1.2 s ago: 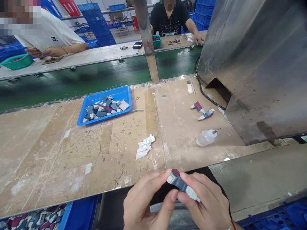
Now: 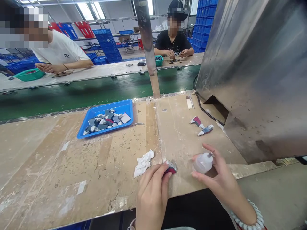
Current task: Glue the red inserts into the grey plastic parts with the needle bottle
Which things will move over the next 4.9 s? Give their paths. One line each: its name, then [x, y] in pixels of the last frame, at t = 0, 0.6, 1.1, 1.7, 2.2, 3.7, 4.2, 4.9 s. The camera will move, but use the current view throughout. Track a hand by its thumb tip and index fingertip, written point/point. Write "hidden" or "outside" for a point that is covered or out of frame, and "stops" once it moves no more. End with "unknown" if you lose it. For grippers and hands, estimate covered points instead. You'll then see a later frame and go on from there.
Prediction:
grey plastic part with red insert: [170, 168] [173, 171] [173, 171] [173, 172] [173, 171] [182, 176] stops
translucent needle glue bottle: [203, 163] [207, 154] [207, 165] [207, 179] [217, 180] [221, 172] [218, 174] [221, 176]
left hand: [167, 173]/[168, 168] [164, 182]/[174, 177] [165, 182]/[174, 180] [167, 181]/[175, 180] [168, 181]/[175, 181] [179, 180]/[181, 189] [177, 180]/[181, 188] [177, 181]/[180, 186]
right hand: [194, 169]/[203, 147] [208, 158]/[208, 151] unknown

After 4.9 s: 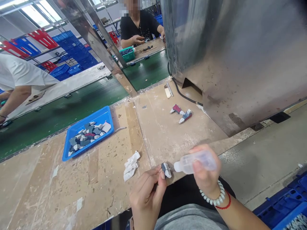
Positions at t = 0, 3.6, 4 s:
grey plastic part with red insert: [166, 170] hidden [155, 176]
translucent needle glue bottle: [196, 162] [188, 142] [188, 142]

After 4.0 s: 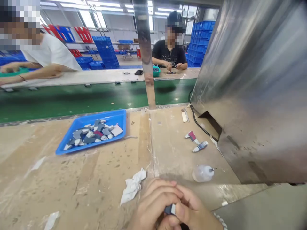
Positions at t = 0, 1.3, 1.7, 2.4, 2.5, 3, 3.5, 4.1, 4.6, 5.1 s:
grey plastic part with red insert: [170, 210] [175, 216] [174, 220] [171, 220] [172, 217] outside hidden hidden hidden hidden
grey plastic part with red insert: [192, 137] [192, 137] [192, 137] [192, 137] [192, 137] hidden hidden [188, 135] [165, 191] outside
left hand: outside/[181, 210] [178, 220]/[185, 217] [176, 222]/[180, 214] outside/[178, 207] outside/[180, 204] outside outside [188, 136]/[184, 132] [151, 189]/[147, 196] outside
right hand: [177, 209]/[154, 197] [179, 215]/[169, 219] [178, 218]/[165, 214] [180, 213]/[169, 201] [180, 211]/[171, 203] [180, 213]/[170, 215] [166, 221]/[160, 224] [161, 224]/[152, 218] [162, 222]/[169, 189] outside

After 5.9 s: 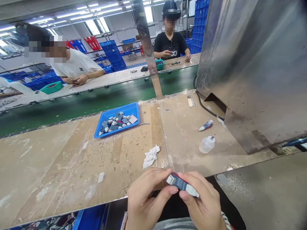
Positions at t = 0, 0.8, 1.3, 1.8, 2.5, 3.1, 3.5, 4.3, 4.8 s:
grey plastic part with red insert: [180, 183] [178, 183] [177, 170] [174, 163] [176, 151] [178, 153] stops
translucent needle glue bottle: [207, 144] [207, 144] [207, 144] [207, 144] [206, 144] [223, 146] [218, 151] [208, 161] [208, 161]
left hand: [174, 184]/[172, 172] [171, 185]/[171, 177] [172, 169]/[174, 164] [181, 163]/[179, 161] [174, 163]/[175, 159] [172, 169]/[180, 166] [172, 169]/[180, 167] [173, 171]/[180, 167] [175, 169]/[181, 165]
right hand: [182, 193]/[177, 176] [179, 198]/[175, 180] [180, 187]/[177, 169] [199, 149]/[209, 135] [201, 150]/[203, 139] [225, 144]/[219, 143] unknown

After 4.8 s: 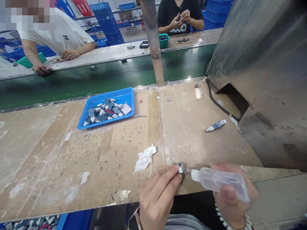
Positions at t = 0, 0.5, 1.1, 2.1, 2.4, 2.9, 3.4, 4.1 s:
grey plastic part with red insert: [180, 169] [184, 176] [188, 175] [184, 170] [184, 170] [184, 171] [182, 176] outside
translucent needle glue bottle: [221, 182] [249, 186] [249, 187] [250, 187] [249, 189] [250, 182] [216, 152] [221, 157]
left hand: [173, 179]/[181, 176] [178, 191]/[187, 191] [184, 181]/[188, 182] [179, 174]/[181, 183] [179, 173]/[180, 183] [178, 175]/[179, 183] [171, 180]/[178, 174] outside/[195, 225]
right hand: [220, 186]/[213, 173] [256, 184]/[236, 174] [234, 178]/[224, 170] [216, 178]/[216, 173] [216, 178]/[213, 172] [229, 167]/[225, 160] [201, 149]/[209, 138] outside

